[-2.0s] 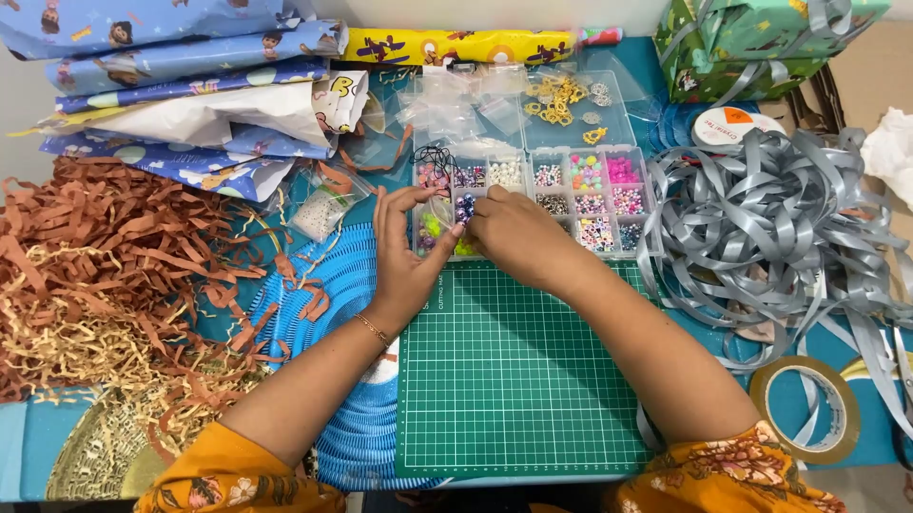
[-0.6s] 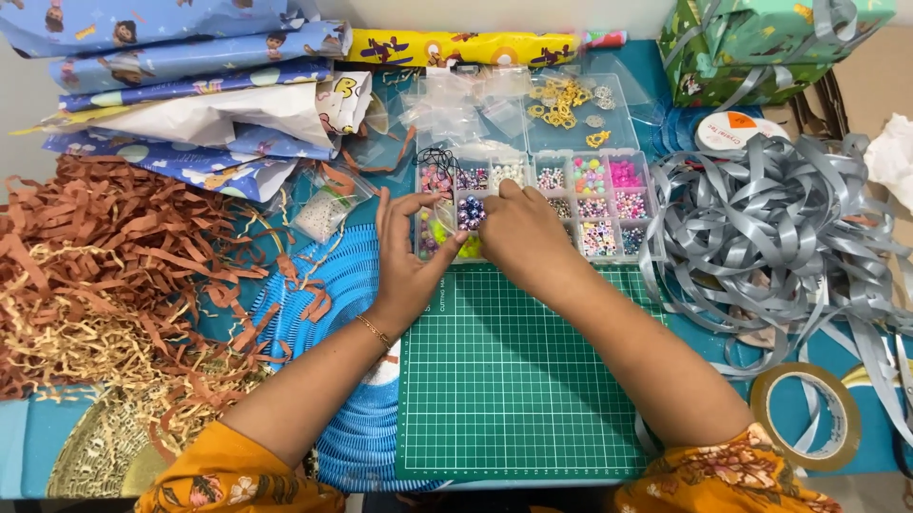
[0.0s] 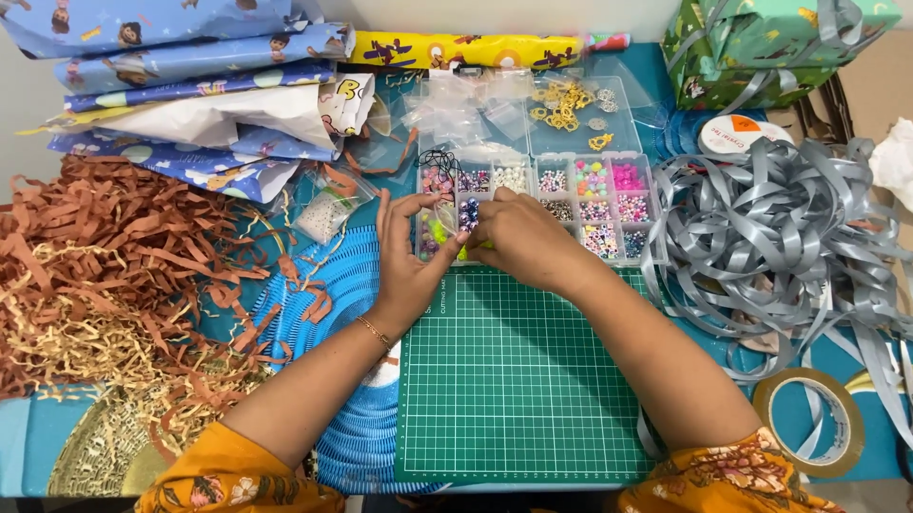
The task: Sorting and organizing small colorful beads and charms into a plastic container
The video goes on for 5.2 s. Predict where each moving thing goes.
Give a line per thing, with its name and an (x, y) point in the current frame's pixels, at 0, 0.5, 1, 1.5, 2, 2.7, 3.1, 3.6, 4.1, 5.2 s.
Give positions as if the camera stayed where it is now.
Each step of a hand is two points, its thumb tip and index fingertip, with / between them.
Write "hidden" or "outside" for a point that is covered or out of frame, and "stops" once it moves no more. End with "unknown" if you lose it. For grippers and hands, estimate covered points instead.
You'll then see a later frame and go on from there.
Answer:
small clear bag of neon yellow beads: (441, 225) (440, 225) (441, 226) (441, 227) (444, 228) (465, 217) (454, 229) (442, 227) (440, 225) (460, 234)
left hand: (466, 234)/(435, 202) (469, 236)/(438, 201) (468, 236)/(438, 202) (467, 235)/(437, 202) (470, 238)/(441, 206) (475, 242)/(443, 188) (469, 235)/(454, 193) (464, 232)/(446, 198) (464, 232)/(445, 199) (460, 224)/(458, 218)
right hand: (473, 259)/(475, 251) (469, 257)/(474, 247) (465, 254)/(473, 246) (467, 254)/(478, 246) (465, 217)/(458, 206) (484, 209)/(485, 208) (471, 227)/(470, 222) (475, 208)/(466, 194) (476, 246)/(478, 242) (473, 225)/(464, 205)

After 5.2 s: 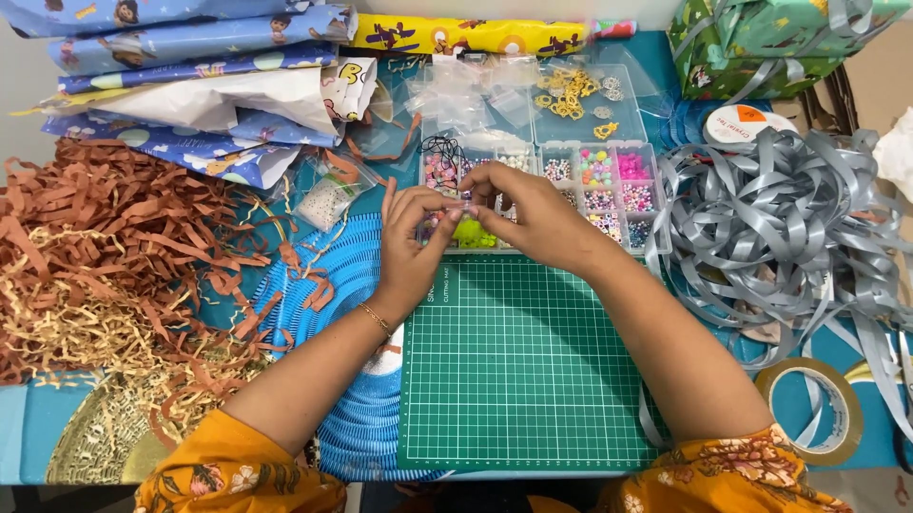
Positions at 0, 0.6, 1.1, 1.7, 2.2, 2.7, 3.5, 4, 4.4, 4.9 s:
small clear bag of neon yellow beads: (462, 219) (489, 229) (647, 302) (632, 285) (628, 276) stops
small clear bag for letter beads: hidden hidden hidden hidden hidden (526, 94) (483, 224) (481, 223) (480, 233) (485, 231)
left hand: (461, 211)/(460, 205) (477, 224)/(472, 220) (451, 213)/(446, 201) (450, 215)/(446, 203) (459, 221)/(457, 206) (463, 222)/(472, 211) (465, 223)/(475, 223) (487, 243)/(475, 230) (478, 241)/(466, 243) (491, 244)/(457, 200)
right hand: (474, 212)/(466, 191) (489, 221)/(498, 220) (621, 291)/(611, 290) (631, 284)/(641, 289) (590, 116)/(589, 109) (534, 109)/(538, 105) (507, 218)/(501, 217) (503, 225)/(506, 222) (490, 240)/(499, 239) (500, 235)/(505, 232)

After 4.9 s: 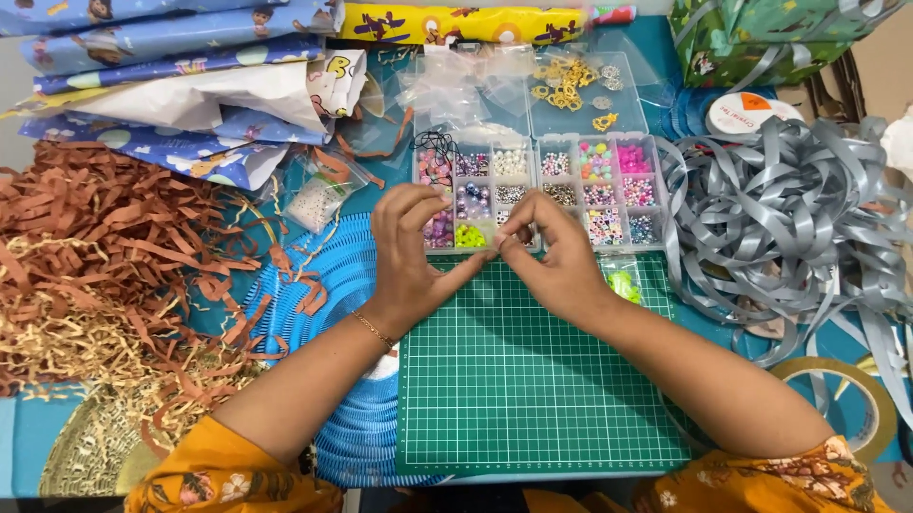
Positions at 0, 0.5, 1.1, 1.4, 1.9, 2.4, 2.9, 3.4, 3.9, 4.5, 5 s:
left hand: (489, 246)/(452, 202) (484, 250)/(470, 213) (489, 250)/(482, 217) (492, 259)/(489, 227) (493, 259)/(484, 221) (488, 255)/(472, 215) (491, 255)/(481, 209) (495, 257)/(481, 214) (495, 255)/(481, 219) (504, 265)/(488, 226) (496, 261)/(478, 216)
right hand: (498, 237)/(503, 234) (477, 259)/(487, 231) (474, 259)/(481, 244) (478, 263)/(485, 259) (483, 265)/(483, 253) (538, 238)/(533, 234) (530, 243)/(520, 238) (520, 242)/(514, 239) (515, 241)/(510, 238) (507, 224)/(506, 217) (529, 225)/(518, 214)

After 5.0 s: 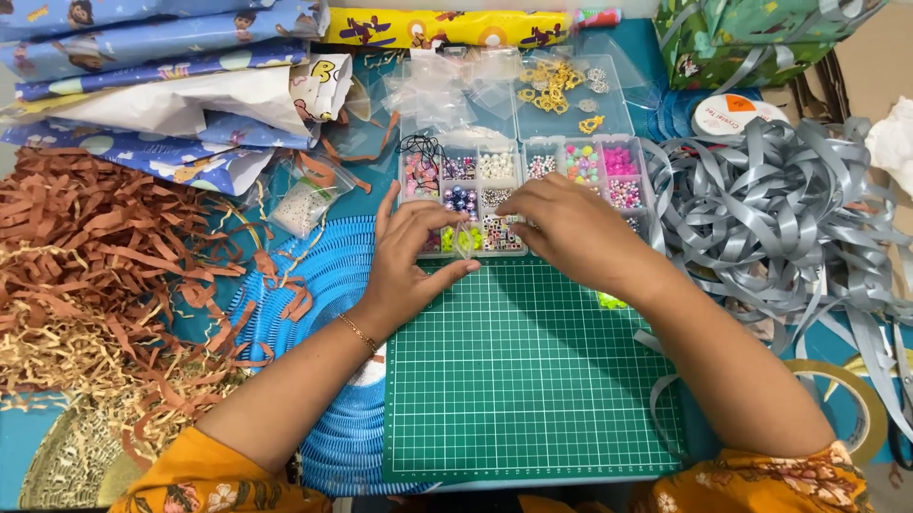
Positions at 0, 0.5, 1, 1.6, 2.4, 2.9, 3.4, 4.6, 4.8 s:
right hand: (516, 227)/(506, 216) (502, 244)/(500, 236) (499, 245)/(500, 239) (478, 245)/(478, 238) (503, 243)/(499, 233) (508, 225)/(504, 222) (511, 239)/(504, 229) (471, 243)/(462, 234) (486, 235)/(461, 226)

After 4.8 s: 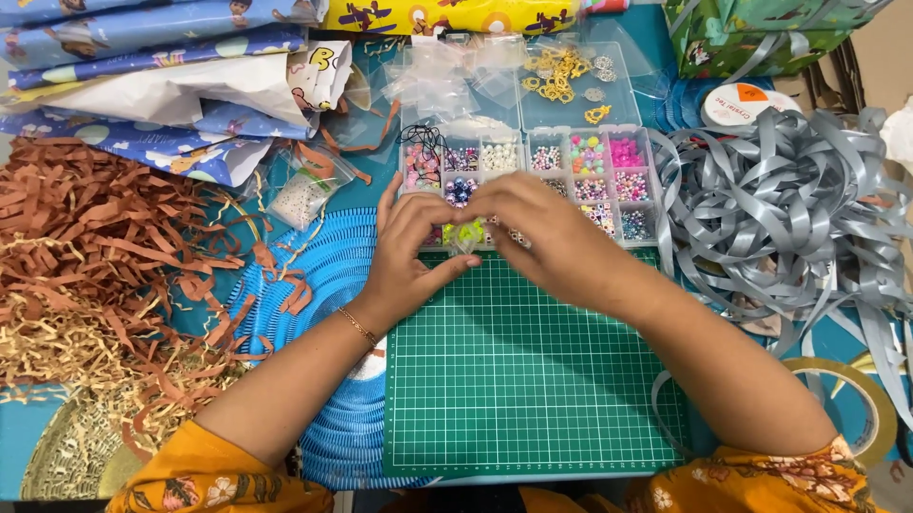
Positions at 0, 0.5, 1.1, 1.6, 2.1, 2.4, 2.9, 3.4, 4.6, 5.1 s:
small clear bag for letter beads: (461, 238) (418, 212) (421, 215) (420, 213) (422, 213) (423, 214) (433, 213) (434, 216) (447, 221) (413, 219)
left hand: (485, 258)/(466, 218) (446, 219)/(425, 192) (450, 225)/(429, 195) (449, 222)/(427, 193) (449, 223)/(428, 197) (452, 225)/(431, 195) (455, 232)/(442, 194) (460, 229)/(443, 194) (471, 238)/(451, 200) (433, 213)/(441, 201)
right hand: (489, 229)/(463, 218) (483, 186)/(485, 176) (478, 175)/(481, 179) (478, 183)/(475, 182) (472, 176)/(471, 177) (484, 174)/(479, 171) (481, 207)/(474, 189) (505, 232)/(501, 228) (462, 220)/(458, 210) (505, 237)/(502, 227)

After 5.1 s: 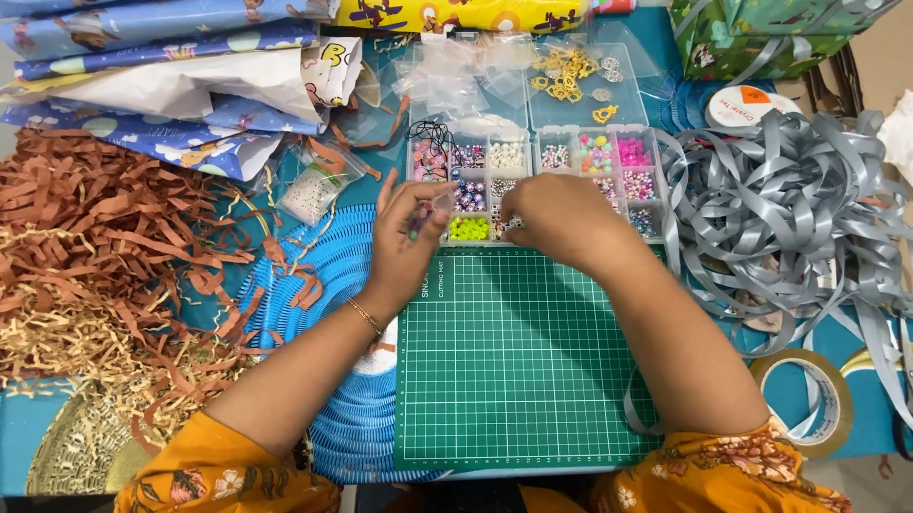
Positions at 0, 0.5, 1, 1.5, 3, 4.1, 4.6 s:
small clear bag for letter beads: (427, 214) (438, 211) (445, 213) (445, 214) (443, 211) (421, 211) (425, 207)
left hand: (447, 208)/(453, 196) (470, 223)/(451, 185) (478, 229)/(456, 191) (478, 229)/(456, 191) (473, 220)/(457, 188) (432, 209)/(440, 183) (444, 217)/(423, 178)
right hand: (514, 233)/(511, 223) (521, 222)/(515, 213) (513, 219)/(512, 213) (510, 227)/(511, 222) (538, 217)/(533, 211) (496, 182)/(485, 168) (520, 192)/(512, 188)

